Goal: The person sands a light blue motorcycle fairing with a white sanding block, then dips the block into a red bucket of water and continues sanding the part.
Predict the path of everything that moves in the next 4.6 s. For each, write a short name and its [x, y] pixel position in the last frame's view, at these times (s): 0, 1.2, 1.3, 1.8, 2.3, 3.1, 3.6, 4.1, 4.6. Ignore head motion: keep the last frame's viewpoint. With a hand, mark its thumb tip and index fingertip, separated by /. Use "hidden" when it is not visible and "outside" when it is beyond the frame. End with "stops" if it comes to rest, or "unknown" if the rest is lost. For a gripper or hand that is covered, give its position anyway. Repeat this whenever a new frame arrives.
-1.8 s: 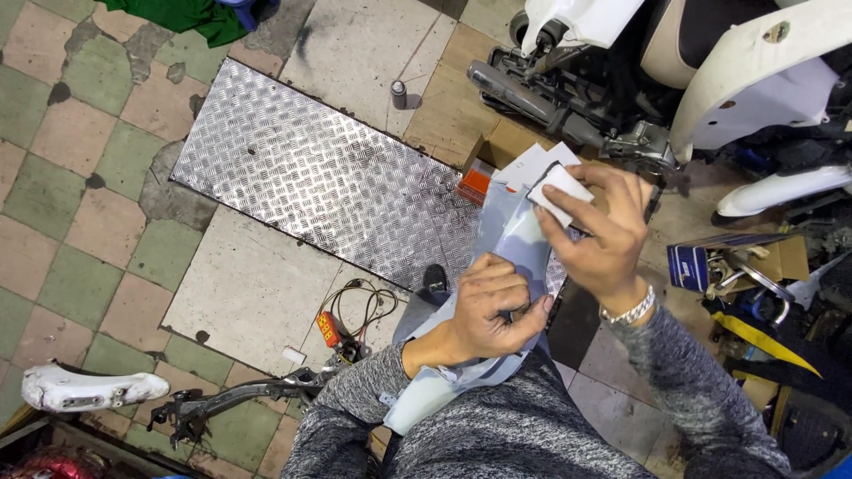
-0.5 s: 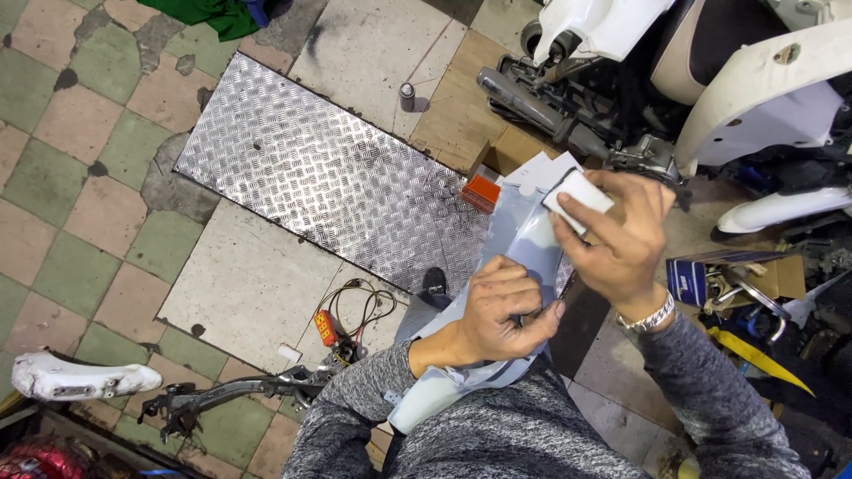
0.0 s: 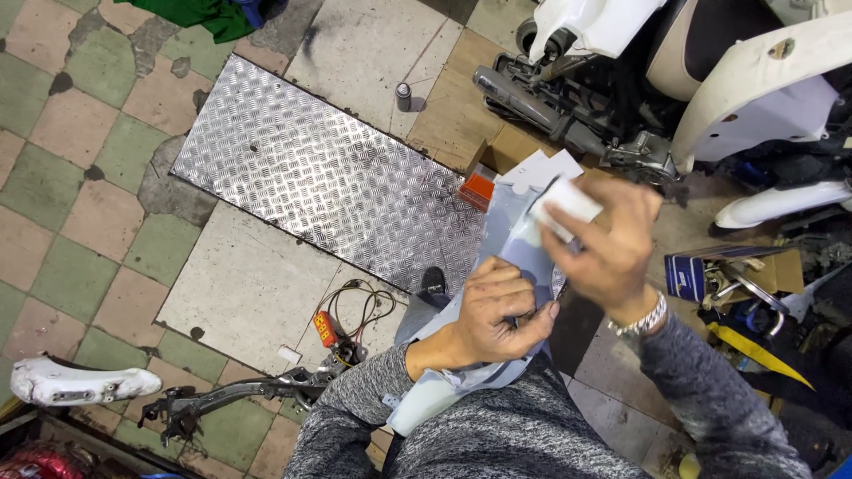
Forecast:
light blue motorcycle fairing: [485, 305] [469, 305] [467, 305] [455, 298] [489, 273] [598, 209] [597, 185] [515, 133] [381, 68]
white sanding block: [566, 209] [536, 218] [539, 209] [520, 200] [536, 167] [597, 98] [597, 87] [532, 27] outside
left hand: [559, 300]/[520, 327] [539, 299]/[504, 326] [539, 296]/[503, 323] [525, 280]/[495, 312] [561, 239]/[533, 276] [667, 155]/[638, 203] [657, 130]/[631, 178] [574, 78]/[552, 131] [436, 18]/[424, 73]
right hand: [541, 218]/[548, 211] [517, 231]/[522, 224] [516, 220]/[524, 214] [501, 212]/[505, 207] [517, 181]/[521, 175] [584, 119]/[586, 108] [579, 104]/[583, 90] [514, 50]/[515, 32] outside

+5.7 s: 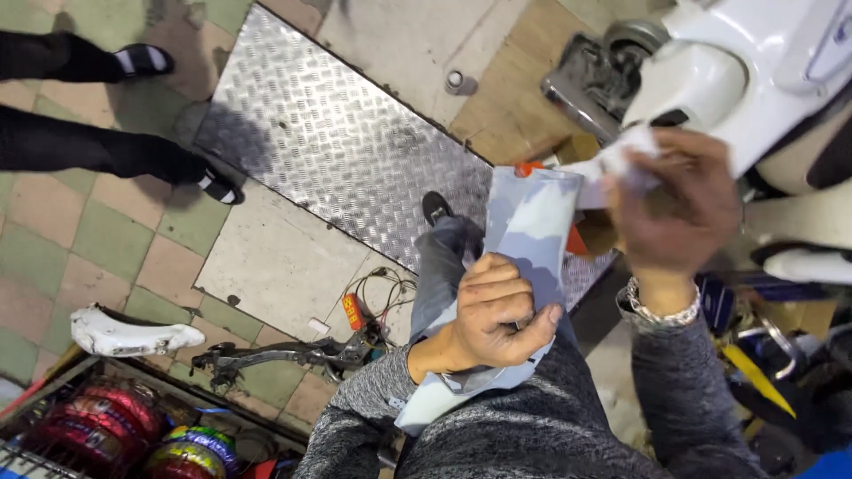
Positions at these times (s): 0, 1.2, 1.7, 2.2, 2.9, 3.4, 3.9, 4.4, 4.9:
light blue motorcycle fairing: [502, 299] outside outside outside outside outside outside outside outside
white sanding block: [630, 158] [841, 436] outside [691, 454] [537, 444] [528, 433] [590, 382] [520, 448] [496, 425]
left hand: [561, 305]/[518, 327] [763, 471]/outside outside outside [557, 476]/outside [544, 468]/[538, 472] [600, 467]/[570, 476] outside [525, 478]/outside
right hand: [616, 166]/[632, 151] [821, 441]/[840, 432] outside [677, 468]/[678, 448] [533, 461]/[522, 440] [519, 449]/[512, 434] [576, 396]/[577, 373] [516, 461]/[510, 448] [492, 440]/[482, 421]

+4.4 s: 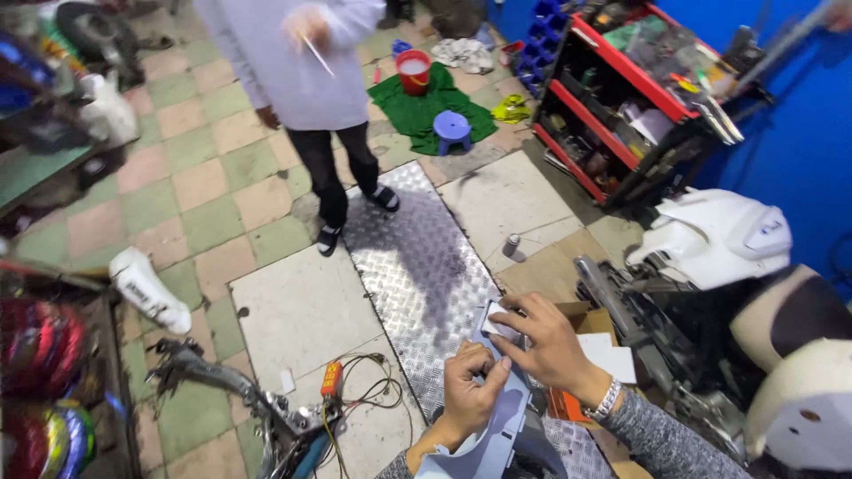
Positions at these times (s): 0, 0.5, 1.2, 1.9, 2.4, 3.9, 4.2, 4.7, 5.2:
light blue motorcycle fairing: [493, 415] [479, 408] [481, 405] [475, 401] [477, 403] [471, 415] [463, 414] stops
white sanding block: [501, 321] [485, 309] [485, 316] [482, 289] [478, 303] [491, 304] [487, 306] [482, 311] [480, 310]
left hand: [508, 358]/[489, 386] [493, 355]/[476, 385] [499, 353]/[483, 380] [493, 347]/[476, 377] [496, 346]/[478, 375] [502, 352]/[480, 381] [494, 353]/[470, 384] [488, 353]/[468, 384] [486, 351]/[465, 382]
right hand: [491, 338]/[492, 320] [475, 325]/[475, 304] [475, 334]/[476, 313] [472, 305]/[474, 285] [471, 324]/[468, 301] [482, 312]/[485, 295] [477, 316]/[483, 299] [472, 324]/[477, 305] [472, 323]/[475, 304]

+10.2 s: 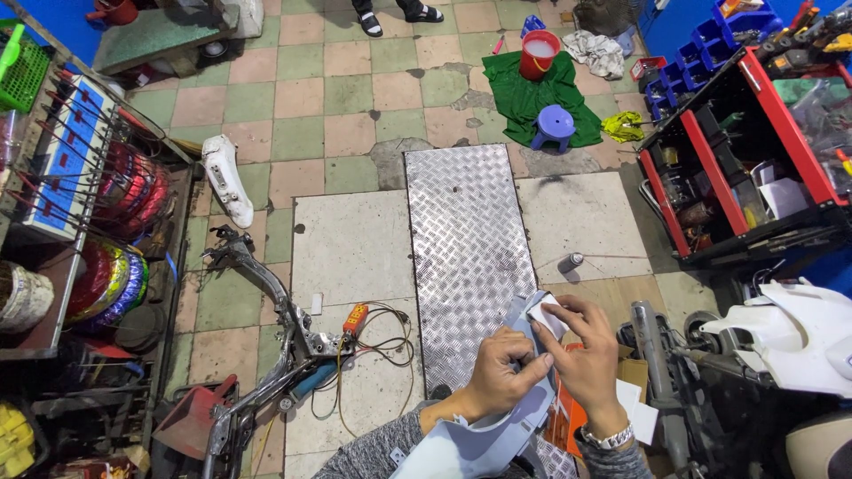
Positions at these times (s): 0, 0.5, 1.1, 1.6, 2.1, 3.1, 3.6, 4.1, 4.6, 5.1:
left hand: [551, 356]/[522, 376] [551, 363]/[527, 383] [565, 366]/[532, 384] [555, 359]/[524, 378] [551, 354]/[518, 374] [564, 362]/[533, 381] [553, 356]/[522, 376] [547, 354]/[517, 374] [543, 351]/[512, 371] [548, 357]/[517, 377]

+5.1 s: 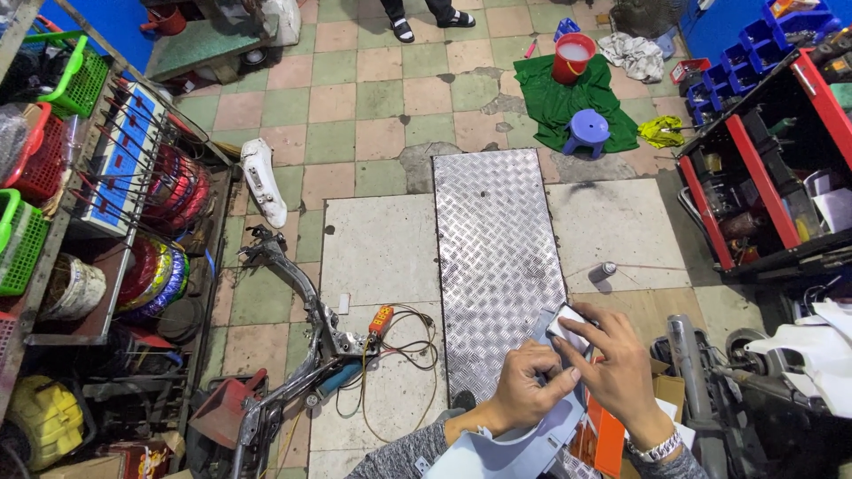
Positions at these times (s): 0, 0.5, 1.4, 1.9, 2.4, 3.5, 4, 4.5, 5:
light blue motorcycle fairing: [530, 412] [528, 425] [594, 437] outside outside [581, 377] [556, 314] [590, 263] [613, 195]
white sanding block: [568, 329] [570, 332] outside outside outside [603, 301] [578, 266] [591, 206] [616, 145]
left hand: [578, 370]/[545, 389] [585, 383]/[564, 403] [622, 404]/[586, 424] [682, 453]/[648, 474] [702, 471]/outside [603, 357]/[573, 373] [579, 315]/[551, 332] [605, 234]/[578, 253] [634, 166]/[608, 187]
right hand: [556, 344]/[560, 322] [560, 345]/[564, 326] outside/[753, 441] unknown

